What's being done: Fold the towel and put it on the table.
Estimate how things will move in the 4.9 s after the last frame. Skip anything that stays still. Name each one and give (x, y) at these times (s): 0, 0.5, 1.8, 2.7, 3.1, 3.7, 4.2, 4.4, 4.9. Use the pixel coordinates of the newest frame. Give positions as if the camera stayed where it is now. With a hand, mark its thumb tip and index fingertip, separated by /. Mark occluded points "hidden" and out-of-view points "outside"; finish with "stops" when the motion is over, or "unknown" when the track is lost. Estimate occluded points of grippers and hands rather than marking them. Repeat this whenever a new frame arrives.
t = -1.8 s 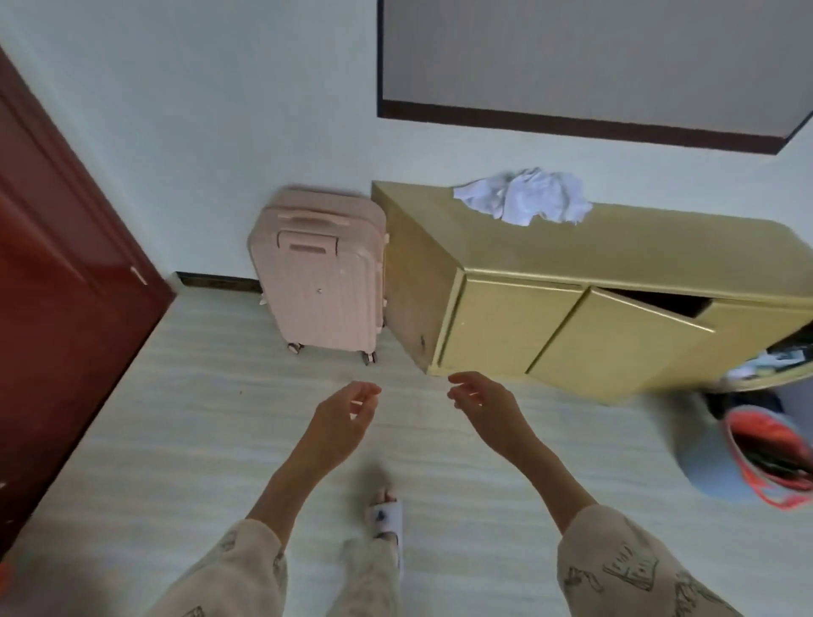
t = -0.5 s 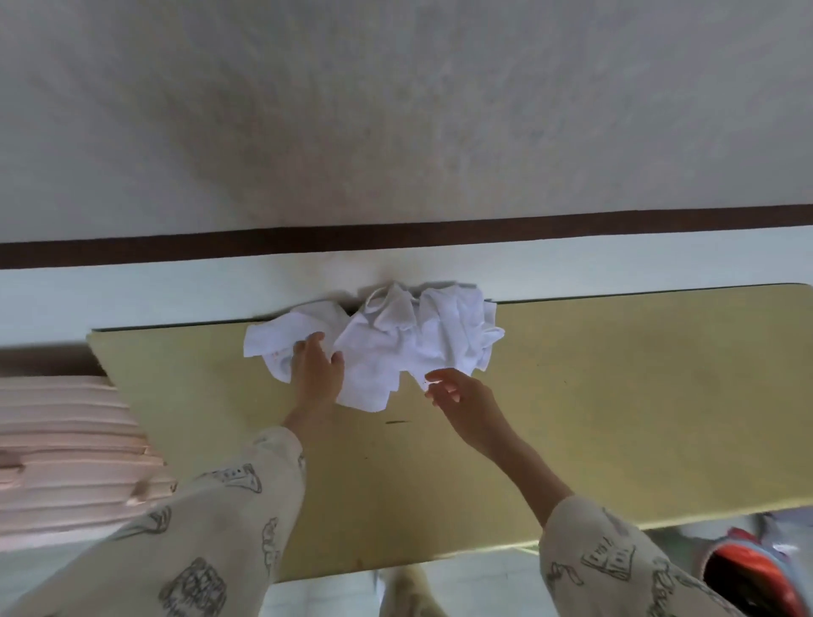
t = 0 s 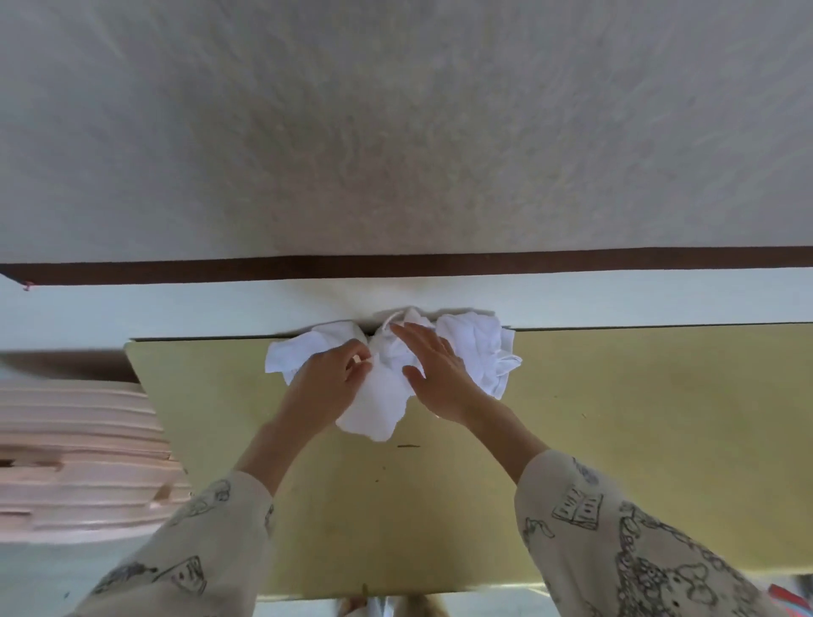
small white towel: (377, 397) (339, 449) (469, 512) (465, 498) stops
left hand: (367, 358)/(367, 358) (323, 424)/(320, 423) (418, 564)/(419, 561) (396, 462)/(390, 459) (395, 451)/(393, 460) (395, 449)/(387, 464) (444, 497)/(443, 467) (442, 496)/(427, 460) (421, 490)/(396, 455)
right hand: (404, 362)/(390, 322) (398, 448)/(416, 429) (543, 570)/(564, 567) (545, 460)/(545, 470) (546, 454)/(543, 465) (544, 455)/(544, 466) (474, 495)/(471, 468) (471, 493)/(478, 459) (473, 495)/(482, 455)

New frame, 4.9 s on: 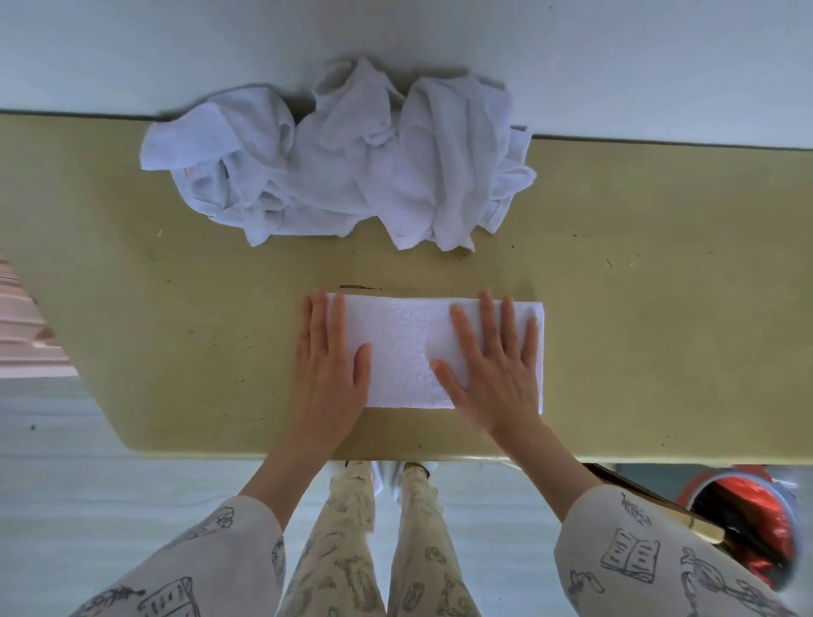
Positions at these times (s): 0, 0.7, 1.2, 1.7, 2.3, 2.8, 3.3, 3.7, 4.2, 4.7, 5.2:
small white towel: (429, 352) (429, 352) (439, 353) (473, 350) (493, 345) (493, 352) (498, 367) (502, 366) (502, 364) (501, 360) (498, 354)
left hand: (366, 341)/(334, 295) (346, 330)/(320, 323) (346, 313)/(350, 327) (437, 298)/(442, 297) (527, 331)/(523, 334) (467, 320)/(485, 304) (461, 336)/(452, 324) (463, 320)/(457, 323) (476, 314)/(464, 315) (479, 300)/(465, 304) (502, 381)/(495, 341)
right hand: (439, 354)/(459, 306) (409, 347)/(430, 304) (408, 315)/(422, 273) (549, 328)/(520, 311) (553, 358)/(536, 353) (546, 337)/(536, 335) (551, 349)/(543, 353) (554, 346)/(548, 351) (556, 348)/(550, 352) stops

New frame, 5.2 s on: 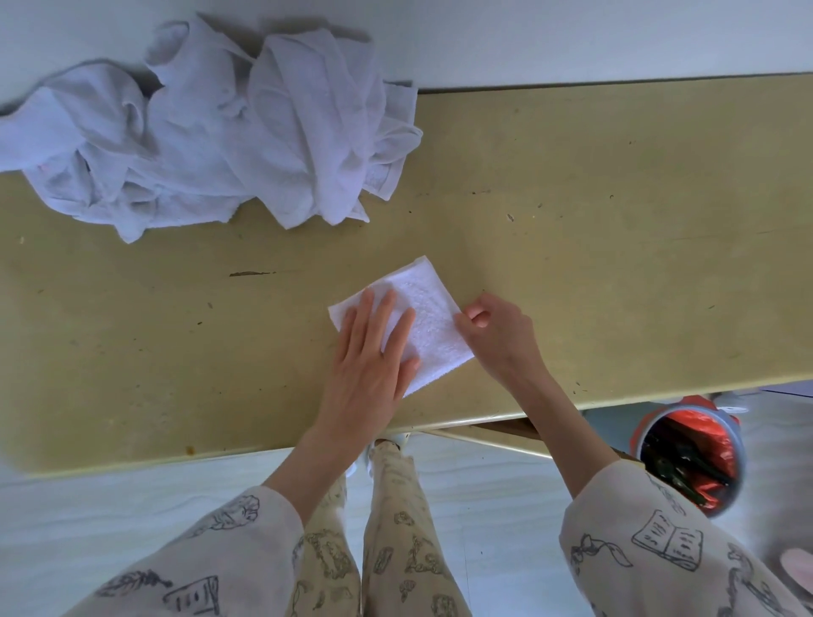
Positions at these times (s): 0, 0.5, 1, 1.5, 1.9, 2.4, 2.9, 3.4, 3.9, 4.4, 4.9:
small white towel: (404, 326) (408, 328) (401, 331) (393, 332) (396, 352) (378, 374) (165, 513) hidden hidden hidden hidden
left hand: (410, 352)/(402, 313) (428, 381)/(407, 312) (393, 354)/(381, 306) (414, 399)/(359, 311) (365, 383)/(351, 337) (314, 381)/(323, 345) outside unknown
right hand: (461, 313)/(460, 321) (460, 312)/(459, 318) (416, 317)/(419, 276) (409, 324)/(420, 277) (418, 319)/(442, 305) (398, 346)/(413, 349) (171, 512)/(178, 541) unknown

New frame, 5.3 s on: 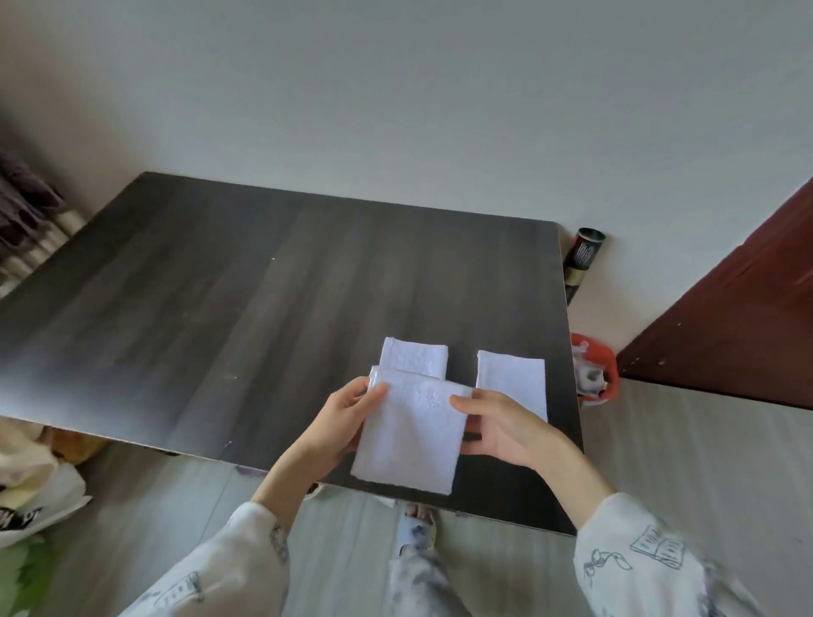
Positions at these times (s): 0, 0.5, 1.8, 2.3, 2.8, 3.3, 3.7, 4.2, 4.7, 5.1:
small white towel: (412, 430) (410, 374) (412, 374) (410, 368) (410, 368) hidden hidden hidden hidden hidden
left hand: (387, 384)/(390, 404) (384, 341)/(392, 352) (387, 341)/(387, 346) (399, 342)/(404, 339) (688, 589)/(693, 587) outside unknown
right hand: (445, 402)/(434, 398) (439, 352)/(433, 353) (444, 346)/(444, 355) (488, 370)/(486, 375) outside unknown

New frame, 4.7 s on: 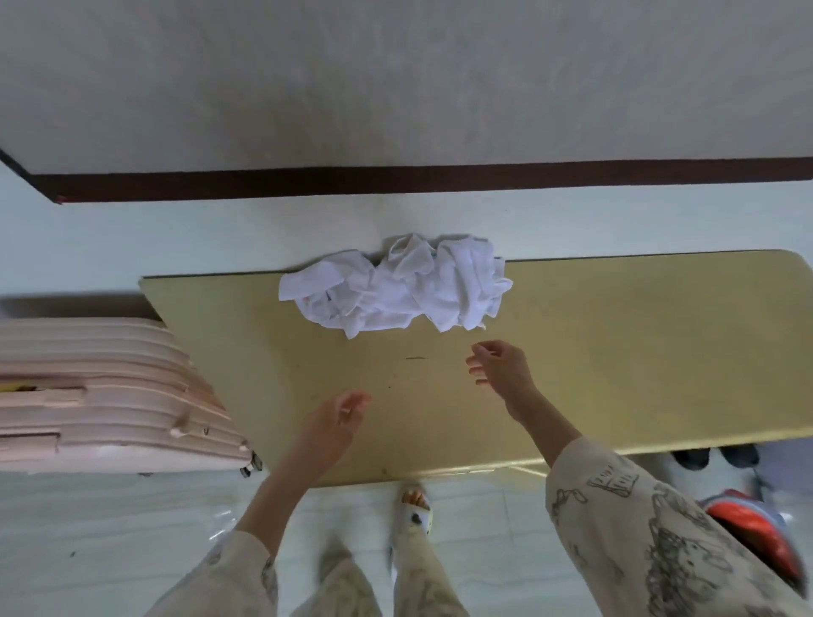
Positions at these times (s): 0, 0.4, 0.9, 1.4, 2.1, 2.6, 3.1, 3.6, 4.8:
small white towel: (461, 282) (462, 280) (472, 257) (522, 332) (484, 322) (464, 393) (457, 419) (452, 414) (451, 410)
left hand: (363, 400)/(370, 396) (376, 343)/(378, 341) (433, 248)/(445, 241) (522, 276)/(518, 270) (407, 287)/(407, 288) (400, 433)/(397, 424) (392, 405)/(390, 402) (388, 381)/(391, 387) (382, 378)/(381, 381)
right hand: (477, 349)/(471, 352) (463, 305)/(466, 309) (503, 254)/(502, 250) (575, 257)/(562, 256) (576, 256)/(572, 264) (561, 401)/(549, 400) (520, 391)/(520, 390) (505, 371)/(506, 372) (512, 364)/(516, 375)

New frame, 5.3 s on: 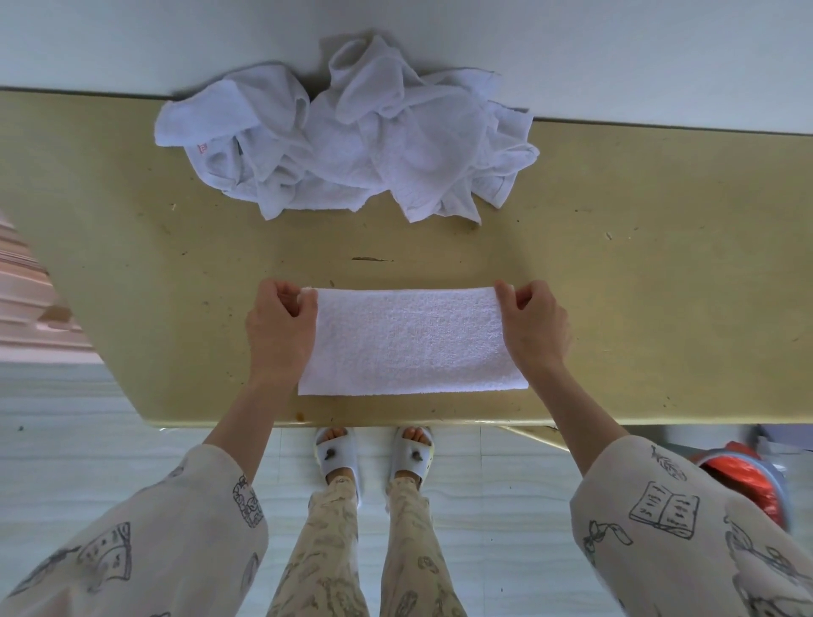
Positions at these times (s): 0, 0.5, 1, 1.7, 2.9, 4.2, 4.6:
small white towel: (410, 341) (411, 340) (411, 344) (412, 342) (465, 331) (474, 336) (472, 337)
left hand: (305, 287)/(295, 288) (393, 330)/(385, 295) (393, 335)/(377, 290) (324, 319)/(291, 323) (482, 303)/(475, 302) (486, 372)/(479, 328) (482, 376)/(480, 330)
right hand: (507, 278)/(515, 301) (425, 323)/(441, 294) (428, 334)/(451, 289) (397, 327)/(405, 291) (521, 334)/(508, 328) (524, 329)/(521, 339) (520, 330)/(517, 335)

